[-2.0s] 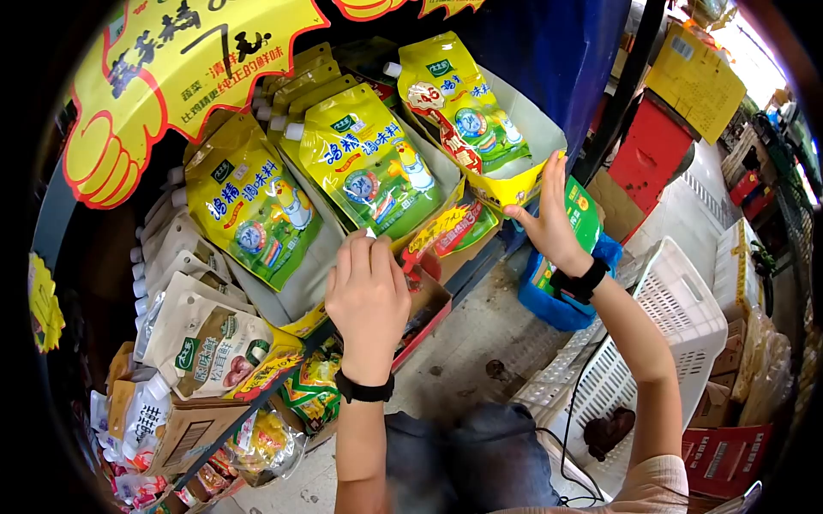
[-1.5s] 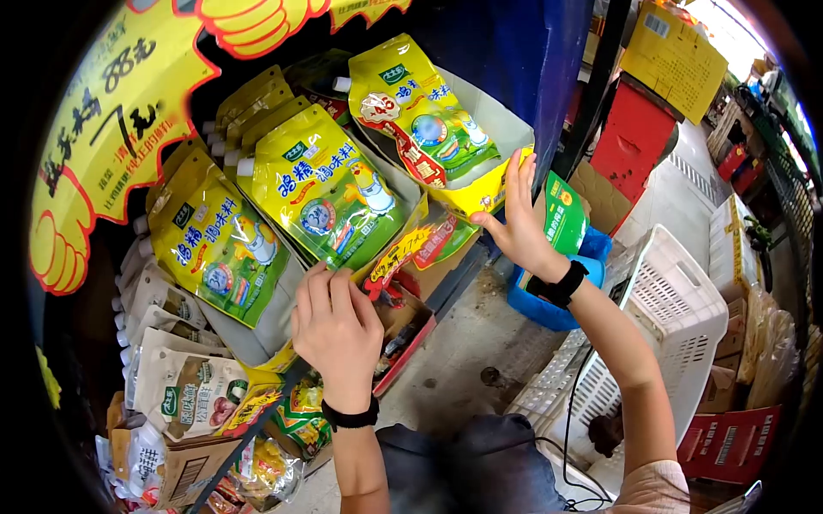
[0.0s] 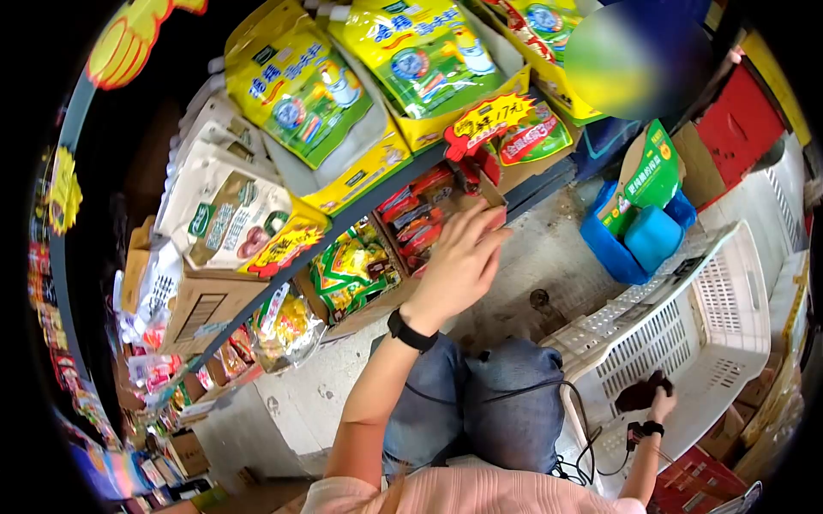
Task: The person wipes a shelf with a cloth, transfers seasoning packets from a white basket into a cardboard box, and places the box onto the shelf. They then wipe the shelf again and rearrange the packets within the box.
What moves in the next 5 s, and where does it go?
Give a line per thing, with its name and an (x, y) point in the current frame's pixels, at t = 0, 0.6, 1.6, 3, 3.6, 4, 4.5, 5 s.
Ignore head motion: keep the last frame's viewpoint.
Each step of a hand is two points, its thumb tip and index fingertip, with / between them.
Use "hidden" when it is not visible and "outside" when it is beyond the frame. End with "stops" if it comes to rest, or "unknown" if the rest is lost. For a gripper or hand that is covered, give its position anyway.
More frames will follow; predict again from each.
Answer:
dark brown cloth: (642, 393) (456, 214) (408, 217) (427, 247) (612, 332) (586, 351) stops
left hand: (496, 246)/(506, 230) (405, 295)/(408, 274) (356, 342)/(357, 321) (353, 291)/(361, 278) (384, 298)/(394, 286) (380, 297)/(386, 286) (361, 295)/(365, 283) (298, 285)/(295, 265)
right hand: (659, 384)/(663, 377) (472, 268)/(480, 244) (401, 253)/(366, 211) (438, 259)/(427, 239) (663, 329)/(669, 306) (676, 346)/(696, 337) (283, 279)/(243, 239) (267, 274)/(250, 251)

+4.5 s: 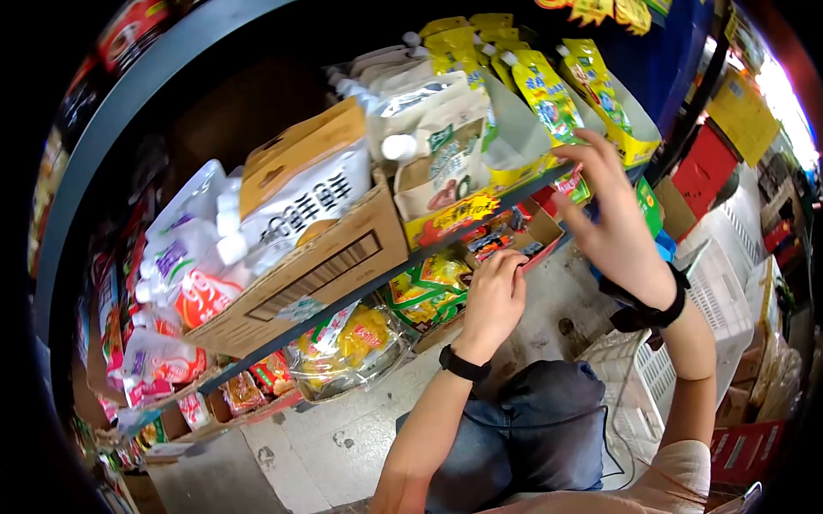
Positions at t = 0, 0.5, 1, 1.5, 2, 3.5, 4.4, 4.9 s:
left hand: (517, 268)/(522, 256) (442, 263)/(427, 249) (417, 269)/(404, 259) (414, 264)/(407, 257) (423, 264)/(407, 254) (426, 266)/(407, 255) (415, 261)/(406, 258) (388, 263)/(405, 264)
right hand: (566, 195)/(562, 152) (458, 227)/(456, 195) (445, 232)/(456, 205) (479, 220)/(463, 202) (509, 208)/(492, 187) (478, 228)/(490, 201) (508, 223)/(523, 187) (452, 227)/(457, 194)

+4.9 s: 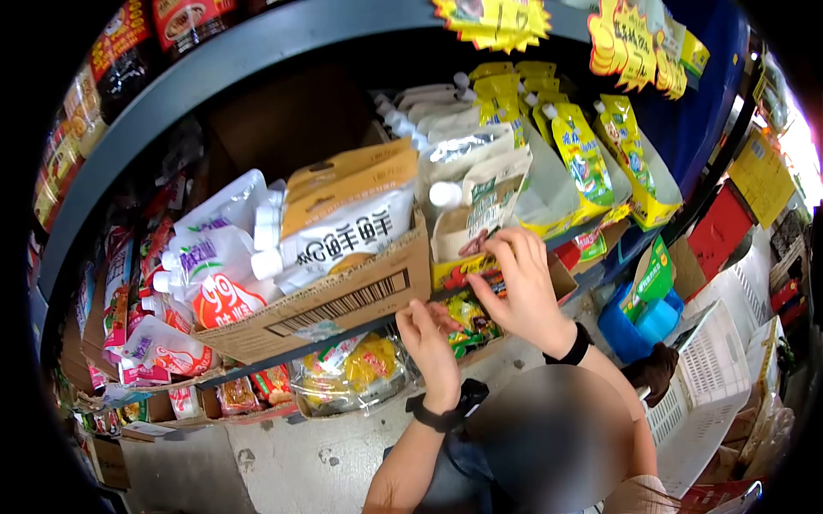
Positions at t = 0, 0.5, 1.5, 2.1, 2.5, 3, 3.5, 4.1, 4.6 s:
yellow display tray of beige spouted pouches with price tag: (469, 199) (471, 199) (486, 229) (511, 247) (510, 258) (639, 347) (737, 333) (743, 362) (695, 381)
left hand: (411, 299)/(426, 302) (410, 300)/(425, 304) (407, 299)/(426, 305) (426, 304)/(429, 299) (436, 309)/(445, 301) (498, 315)/(502, 309) (565, 319)/(569, 314) (583, 314)/(588, 313) (572, 310)/(578, 310)
right hand: (479, 274)/(488, 244) (500, 288)/(492, 247) (509, 299)/(515, 290) (563, 268)/(542, 261) (559, 300)/(534, 279) (700, 415)/(690, 395) (737, 403)/(727, 395) (743, 408)/(733, 394) (695, 396)/(687, 389)

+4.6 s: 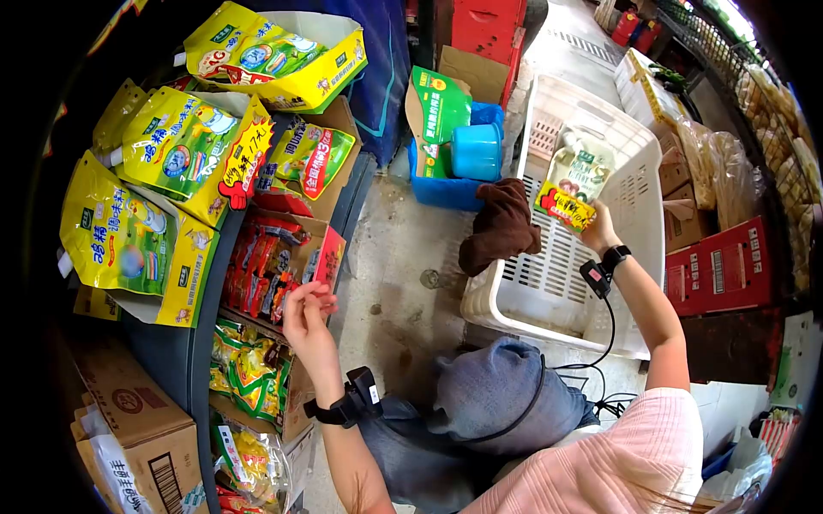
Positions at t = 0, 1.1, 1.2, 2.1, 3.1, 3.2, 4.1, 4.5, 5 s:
open cardboard box with barcode holding seasoning pouches: (135, 443) (135, 443) (135, 443) (144, 458) (167, 421) (173, 421) (218, 481) (266, 504) outside
left hand: (308, 290)/(316, 281) (288, 305)/(290, 293) (259, 336)/(260, 322) outside outside outside outside outside unknown
right hand: (588, 197)/(572, 193) (462, 107)/(431, 84) (292, 231)/(220, 215) (141, 477)/(126, 458) (308, 502)/(257, 490) (313, 480)/(263, 468) (404, 493)/(342, 474) (447, 487)/(395, 473) outside

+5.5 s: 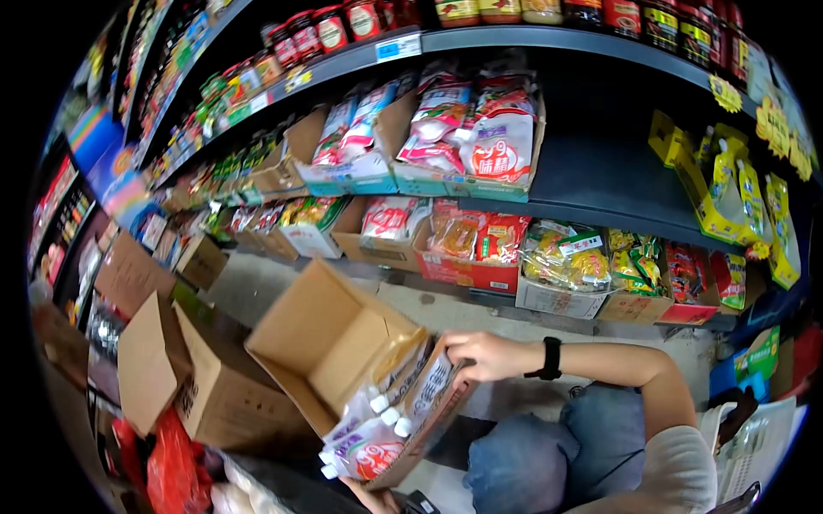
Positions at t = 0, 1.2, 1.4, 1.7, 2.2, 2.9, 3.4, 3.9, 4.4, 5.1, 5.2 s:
open cardboard box with barcode holding seasoning pouches: (360, 373) (395, 367) stops
gold and white spouted seasoning pouch: (431, 383) (431, 383) (431, 383) (431, 383) (401, 334) (404, 334) (406, 339) (414, 332) (427, 344) stops
left hand: (335, 472)/(345, 446) (356, 399)/(348, 396) (334, 355)/(327, 350) (354, 310)/(347, 309) (354, 331)/(355, 336) (370, 324)/(358, 328) (366, 330)/(366, 332) (380, 327)/(379, 331) (421, 340)/(419, 345) (436, 353)/(422, 352) (434, 360)/(416, 355)
right hand: (457, 383)/(455, 363) (471, 352)/(480, 347) (479, 354)/(493, 349) (499, 343)/(504, 333) (586, 302)/(584, 297) (600, 306)/(598, 303) (598, 304)/(594, 304) (593, 308)/(589, 308) (589, 313)/(586, 312) (594, 320)/(590, 317) (595, 318)/(592, 316)

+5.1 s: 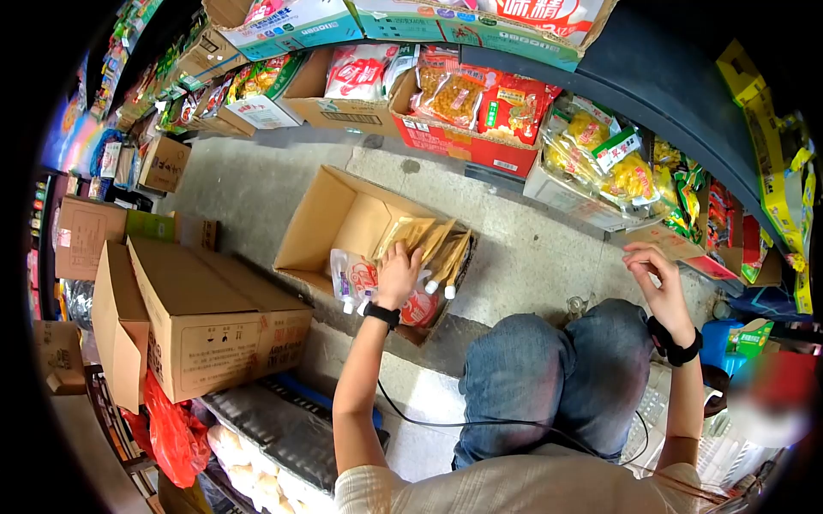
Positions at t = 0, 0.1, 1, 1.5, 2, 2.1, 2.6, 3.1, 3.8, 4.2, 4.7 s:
open cardboard box with barcode holding seasoning pouches: (375, 253) (375, 253) (375, 253) (375, 253) (375, 253) (375, 253) (375, 253) (375, 253) (377, 253) (372, 251) (381, 206)
gold and white spouted seasoning pouch: (404, 242) (403, 243) (412, 261) stops
white spouted MSG pouch with red and purple print: (354, 278) (354, 278) (354, 278) (373, 287) (380, 292) (382, 291) (383, 290) (390, 294) stops
left hand: (420, 249)/(403, 243) (417, 259)/(395, 250) (397, 301)/(394, 295) (363, 281)/(363, 274) (375, 278)/(371, 273) (379, 271)/(374, 264) (374, 272)/(387, 276) (384, 241)/(373, 224) (383, 316)/(366, 308) (379, 314)/(375, 303) (388, 267)/(379, 253)
right hand: (633, 265)/(630, 260) (634, 263)/(632, 260) (625, 260)/(621, 257) (632, 261)/(629, 257) (622, 257)/(620, 253) (627, 256)/(624, 252) (627, 252)/(625, 247) (631, 140)/(630, 122) (588, 157)/(585, 143) (569, 167)/(565, 159) (564, 173)/(561, 166)

